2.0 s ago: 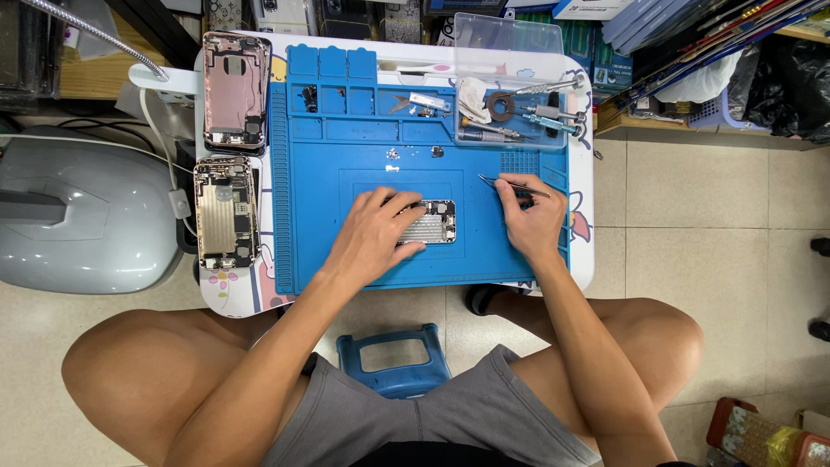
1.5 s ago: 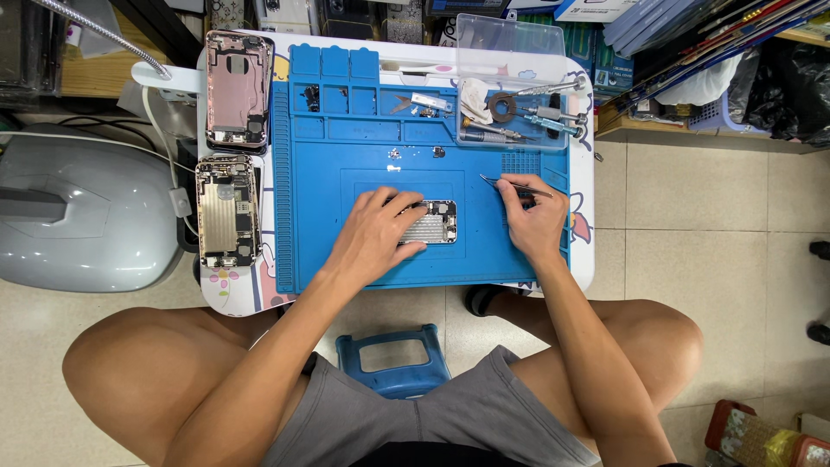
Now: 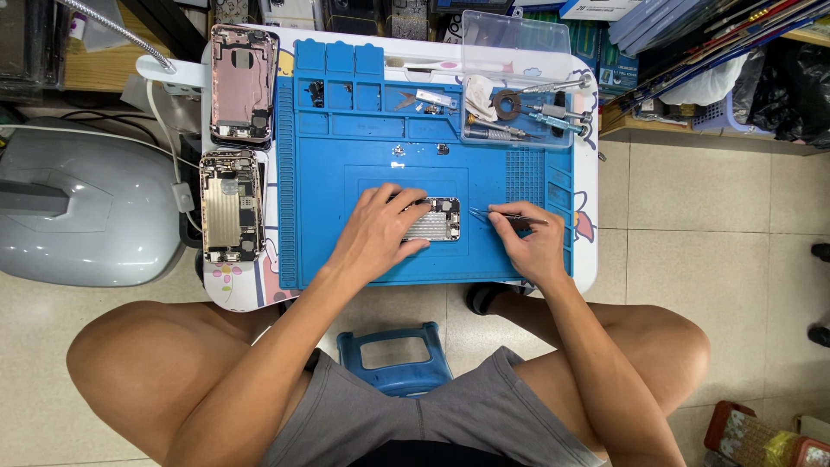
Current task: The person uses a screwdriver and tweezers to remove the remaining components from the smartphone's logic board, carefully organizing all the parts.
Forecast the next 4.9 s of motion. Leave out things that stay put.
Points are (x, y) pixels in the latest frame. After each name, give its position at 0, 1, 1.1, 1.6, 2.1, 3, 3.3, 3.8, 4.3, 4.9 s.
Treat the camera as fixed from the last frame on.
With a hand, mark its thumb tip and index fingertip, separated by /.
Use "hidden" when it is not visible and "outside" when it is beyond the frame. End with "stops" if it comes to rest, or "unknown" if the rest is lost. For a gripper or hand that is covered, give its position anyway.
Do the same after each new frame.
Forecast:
curved metal tweezers: (511, 218) (480, 221) (470, 223) (449, 227) (445, 225) (442, 225) (444, 222) (449, 211) (448, 207) (444, 197)
left hand: (423, 243)/(427, 211) (418, 212)/(419, 201) (414, 211)/(416, 201) (407, 219)/(407, 204) (410, 216)/(408, 205) (411, 216)/(409, 209) (411, 215)/(409, 210) (411, 216)/(408, 209) (411, 217)/(408, 209) (389, 220)/(390, 208)
right hand: (493, 212)/(489, 209) (469, 218)/(463, 195) (460, 224)/(452, 208) (438, 223)/(438, 220) (436, 222)/(434, 215) (436, 216)/(428, 214) (435, 216)/(428, 212) (439, 208)/(433, 207) (435, 214)/(437, 202) (433, 203)/(431, 201)

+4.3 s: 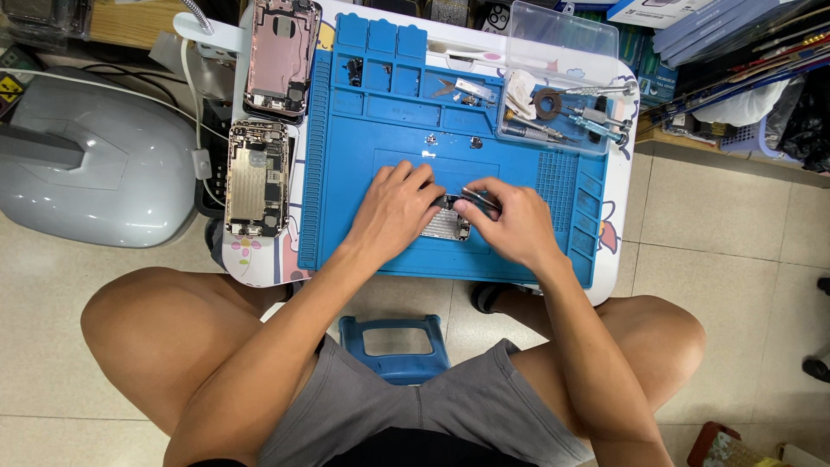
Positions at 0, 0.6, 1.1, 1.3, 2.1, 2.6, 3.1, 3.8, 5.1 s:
curved metal tweezers: (479, 201) (473, 191) (471, 183) (463, 193) (461, 198) (475, 196) (467, 204) stops
left hand: (438, 208)/(436, 199) (415, 208)/(417, 196) (403, 204)/(402, 192) (403, 204)/(402, 193) (415, 211)/(407, 191) (423, 210)/(423, 194) stops
right hand: (464, 207)/(467, 195) (462, 195)/(459, 193) (459, 194)/(462, 196) (454, 197)/(451, 190) (441, 203)/(444, 186) (462, 186)/(452, 179) (453, 193)/(443, 192) (452, 194)/(440, 192) (445, 196)/(440, 193)

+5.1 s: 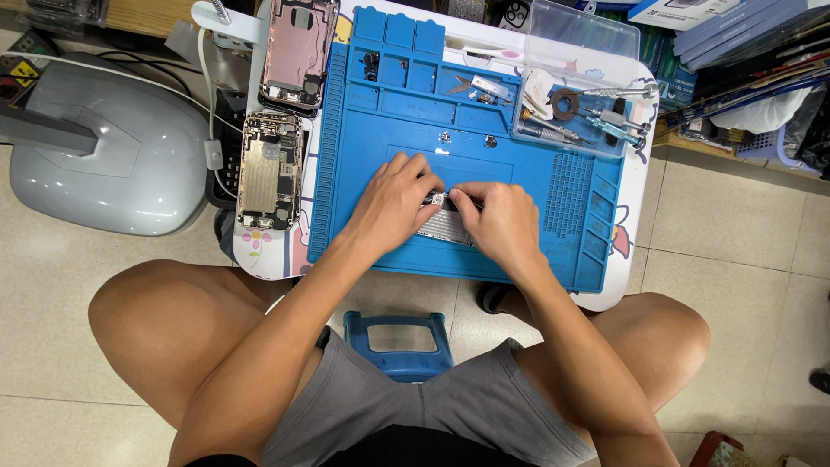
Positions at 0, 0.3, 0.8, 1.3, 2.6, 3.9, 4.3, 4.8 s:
curved metal tweezers: (475, 201) (470, 207) (464, 217) (475, 209) (470, 207) (472, 188) (485, 174) (621, 177)
small silver SIM tray: hidden hidden hidden hidden hidden hidden (462, 182) (592, 168)
left hand: (434, 209)/(433, 195) (435, 210)/(434, 194) (436, 209)/(434, 193) (433, 210)/(431, 192) (433, 210)/(434, 189) (440, 218)/(439, 191) (445, 223)/(447, 193) (438, 209)/(436, 197)
right hand: (459, 195)/(453, 192) (456, 198)/(451, 195) (452, 207)/(447, 199) (460, 197)/(450, 191) (456, 196)/(449, 190) (456, 201)/(452, 200) (473, 178)/(467, 179) (604, 168)/(603, 173)

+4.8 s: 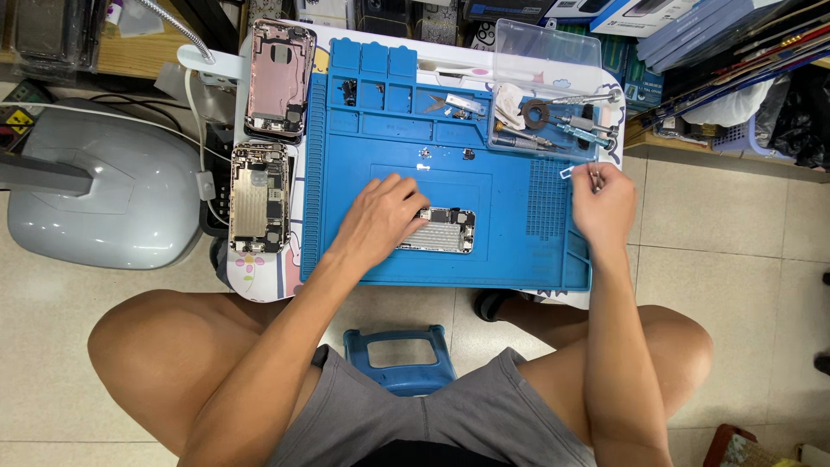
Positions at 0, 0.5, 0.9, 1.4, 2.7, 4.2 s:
curved metal tweezers: (595, 179) (605, 184) (605, 180) (494, 224) (453, 229) (416, 248)
left hand: (423, 222)/(420, 211) (424, 222)/(421, 211) (424, 220)/(421, 211) (425, 221)/(420, 213) (392, 215)/(395, 207) (394, 225)/(395, 207)
right hand: (578, 171)/(578, 176) (589, 176)/(585, 180) (584, 175)/(586, 178) (474, 222)/(473, 213) (448, 233)/(440, 216) (406, 245)/(407, 244)

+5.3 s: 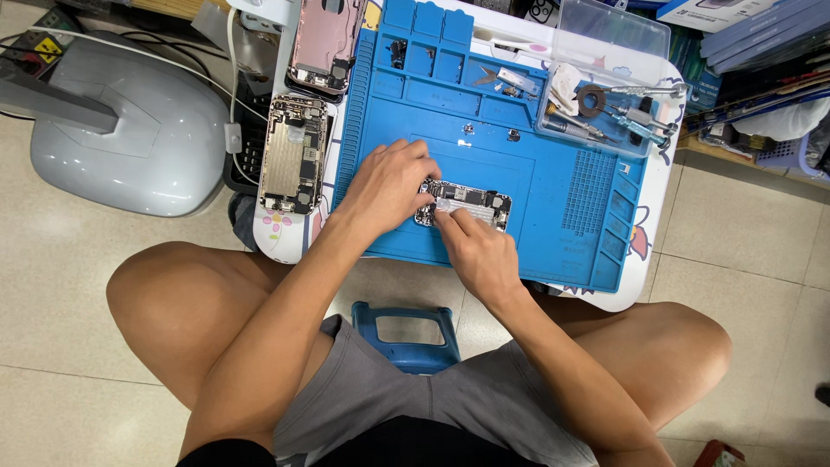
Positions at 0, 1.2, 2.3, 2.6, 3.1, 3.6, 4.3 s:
curved metal tweezers: (446, 218) (443, 222) (456, 220) (456, 216) (455, 220) (462, 220) (465, 220)

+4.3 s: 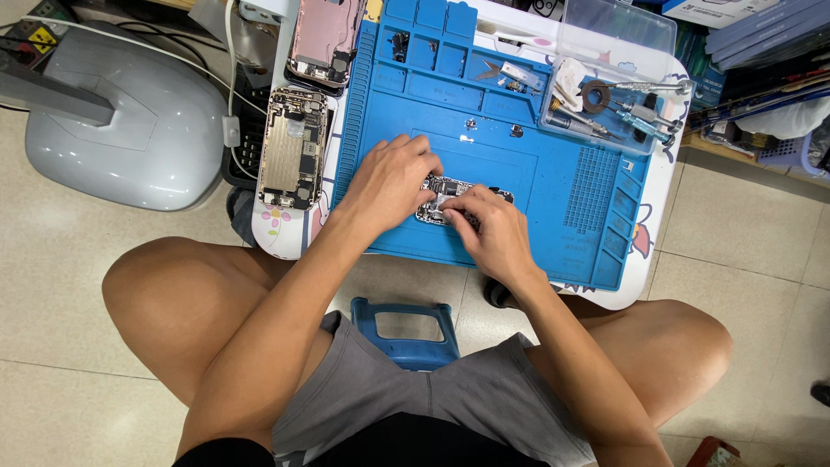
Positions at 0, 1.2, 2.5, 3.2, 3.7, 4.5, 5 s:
curved metal tweezers: (467, 217) (465, 217) (482, 207) (505, 199) (528, 203) (569, 206) (558, 197)
phone logic board: (458, 188) (458, 188) (458, 188) (464, 178) (481, 180) (479, 178) (488, 196)
left hand: (429, 197)/(433, 179) (428, 196)/(433, 178) (421, 227)/(434, 175) (453, 175)/(455, 171) (474, 167)/(478, 151) (489, 153)/(487, 139) (504, 184)/(504, 172)
right hand: (449, 209)/(443, 209) (445, 211)/(441, 212) (482, 207)/(476, 191) (496, 182)/(492, 188) (504, 197)/(495, 201) (566, 201)/(544, 194) (545, 190)/(541, 185)

